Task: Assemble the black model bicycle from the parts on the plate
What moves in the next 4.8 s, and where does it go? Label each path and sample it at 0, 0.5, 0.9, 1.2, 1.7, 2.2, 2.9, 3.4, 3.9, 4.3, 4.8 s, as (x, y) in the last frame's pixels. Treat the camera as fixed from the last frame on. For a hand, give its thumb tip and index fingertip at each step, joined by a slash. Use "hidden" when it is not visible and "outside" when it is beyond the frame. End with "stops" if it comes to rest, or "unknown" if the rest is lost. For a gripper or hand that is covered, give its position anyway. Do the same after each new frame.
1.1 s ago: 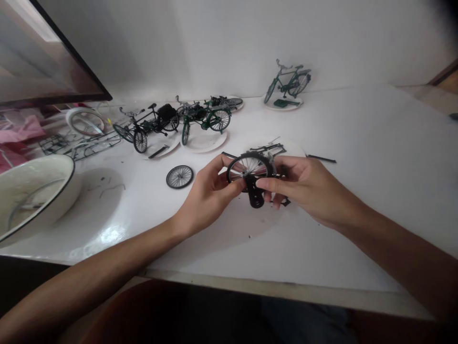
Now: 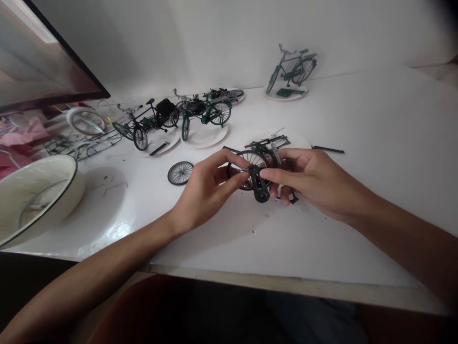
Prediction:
black model bicycle frame with rear wheel: (260, 172) (261, 176) (258, 179) (257, 175) (257, 172) (260, 173) (269, 167) (268, 176) (267, 181) stops
left hand: (251, 174)/(249, 170) (250, 170)/(246, 172) (247, 165)/(233, 151) (249, 164)/(248, 164) (253, 172)/(254, 165) (254, 172)/(255, 168) (252, 173)/(248, 170) (251, 168)/(246, 174) (254, 171)/(247, 177) (256, 173)/(247, 179) (256, 174)/(248, 180)
right hand: (260, 170)/(265, 175) (260, 172)/(266, 175) (256, 177)/(264, 180) (258, 170)/(262, 175) (259, 173)/(269, 176) (255, 180)/(259, 177) (261, 180)/(262, 178) (261, 189)/(260, 186) (259, 192)/(256, 189) (260, 194)/(260, 193) (261, 196)/(263, 195)

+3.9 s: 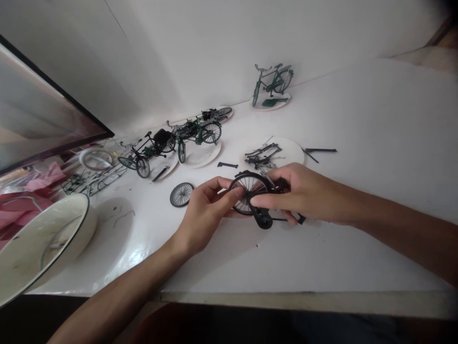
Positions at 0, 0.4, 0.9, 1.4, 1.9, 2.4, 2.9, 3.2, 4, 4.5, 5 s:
black model bicycle frame with rear wheel: (259, 195) (260, 197) (261, 197) (262, 199) (244, 166) (255, 167) (258, 172) (260, 175) (259, 180) (272, 157) (334, 103)
left hand: (244, 187)/(240, 192) (247, 189)/(241, 194) (247, 189)/(242, 195) (259, 208)/(238, 188) (225, 174)/(208, 166) (240, 180)/(223, 174) (240, 182)/(239, 181) (238, 181)/(232, 188) (247, 187)/(235, 183) (239, 185)/(232, 164) (246, 175)/(252, 169)
right hand: (252, 207)/(251, 203) (254, 209)/(255, 206) (255, 211)/(258, 209) (256, 210)/(265, 208) (277, 139)/(255, 151) (243, 184)/(240, 184) (247, 184)/(245, 186) (248, 186)/(245, 188) (248, 191)/(246, 191) (254, 176)/(255, 172) (308, 116)/(314, 118)

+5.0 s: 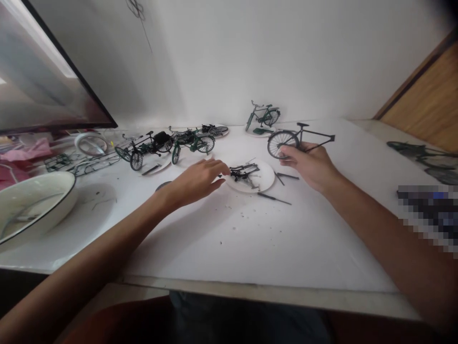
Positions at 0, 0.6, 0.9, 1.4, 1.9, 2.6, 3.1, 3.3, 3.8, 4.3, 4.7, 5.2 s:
black model bicycle frame with rear wheel: (296, 142) (301, 148) (302, 148) (298, 149) (300, 151) (307, 147) (304, 147) (306, 147) (302, 149) (302, 149) (278, 157) (268, 170)
thin silver wire stay: hidden hidden hidden hidden hidden hidden hidden hidden hidden (260, 228) (235, 176) (235, 178)
left hand: (225, 182)/(231, 178) (245, 168)/(247, 174) (244, 167)/(247, 174) (241, 167)/(245, 176) (242, 158)/(246, 162) (269, 182)/(271, 189) (236, 193)/(242, 195) (235, 192)/(241, 195) (238, 197)/(243, 199) (255, 225)/(255, 228) (234, 179)/(235, 178) (234, 181)/(234, 182)
right hand: (278, 147)/(283, 150) (285, 155)/(289, 155) (285, 155)/(289, 156) (283, 158)/(287, 157) (286, 159)/(290, 157) (290, 156)/(298, 156) (289, 156)/(294, 155) (289, 156)/(295, 154) (286, 158)/(292, 155) (284, 157)/(291, 155) (264, 167)/(267, 168) (257, 179)/(260, 180)

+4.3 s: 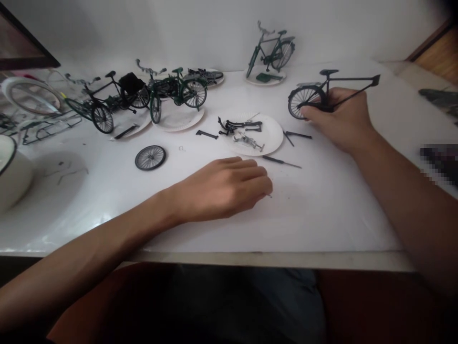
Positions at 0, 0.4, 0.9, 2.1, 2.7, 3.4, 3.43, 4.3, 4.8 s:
black model bicycle frame with rear wheel: (324, 96) (300, 100) (281, 122) (272, 131) (275, 131) (279, 122) (280, 122) (274, 127) (273, 128)
thin silver wire stay: (270, 196) (239, 130) (238, 134) (241, 134) (236, 134) (231, 124) (231, 123) (231, 125) (234, 125)
left hand: (265, 193)/(262, 196) (237, 135)/(238, 133) (236, 139)/(235, 140) (239, 137)/(234, 138) (236, 137)/(229, 125) (232, 122)/(227, 129) (231, 122)/(227, 128) (231, 117)/(225, 132) (231, 119)/(225, 134)
right hand: (299, 108)/(307, 106) (277, 117)/(281, 119) (266, 136)/(268, 138) (259, 147)/(260, 143) (260, 148)/(260, 143) (264, 140)/(266, 141) (264, 140)/(265, 141) (260, 142)/(261, 141) (261, 142)/(261, 144)

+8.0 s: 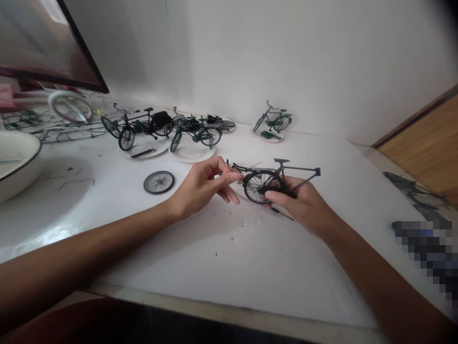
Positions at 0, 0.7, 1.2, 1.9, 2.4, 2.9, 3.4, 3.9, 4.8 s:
black model bicycle frame with rear wheel: (276, 182) (274, 181) (274, 182) (272, 182) (264, 188) (263, 190) (264, 191) (294, 169) (305, 164)
thin silver wire stay: (244, 177) (244, 177) (244, 178) (244, 177) (244, 187) (248, 194) (249, 196) hidden hidden
left hand: (243, 174)/(230, 181) (244, 174)/(228, 181) (244, 175)/(229, 182) (245, 174)/(230, 183) (242, 187)/(238, 189) (244, 196)/(248, 197) (244, 198)/(249, 199) (220, 168)/(222, 168) (246, 166)/(240, 177)
right hand: (263, 191)/(263, 192) (263, 192)/(264, 193) (262, 192)/(263, 193) (259, 191)/(261, 196) (254, 198)/(259, 203) (255, 200)/(258, 203) (256, 200)/(256, 202) (283, 173)/(285, 181) (293, 168)/(292, 174)

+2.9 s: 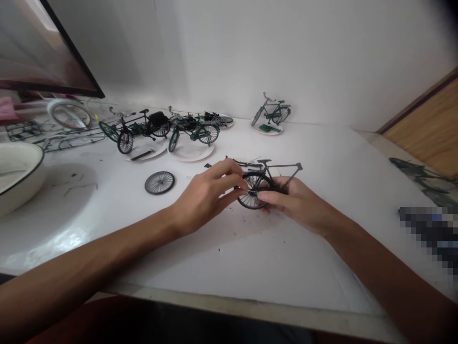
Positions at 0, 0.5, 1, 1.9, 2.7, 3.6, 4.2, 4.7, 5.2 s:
black model bicycle frame with rear wheel: (263, 184) (264, 185) (293, 161) (304, 155) (279, 171) (269, 177) (267, 179) stops
left hand: (243, 191)/(248, 192) (244, 193)/(249, 194) (219, 165)/(221, 165) (245, 162)/(240, 173) (228, 202)/(230, 206) (229, 212)/(229, 214) (218, 199)/(219, 203) (235, 179)/(241, 165) (240, 180)/(234, 152)
right hand: (255, 194)/(258, 197) (256, 194)/(256, 197) (282, 166)/(285, 173) (293, 159)/(292, 166) (268, 177)/(268, 182) (260, 187)/(265, 190) (257, 188)/(265, 191) (257, 189)/(256, 185) (255, 191)/(255, 187)

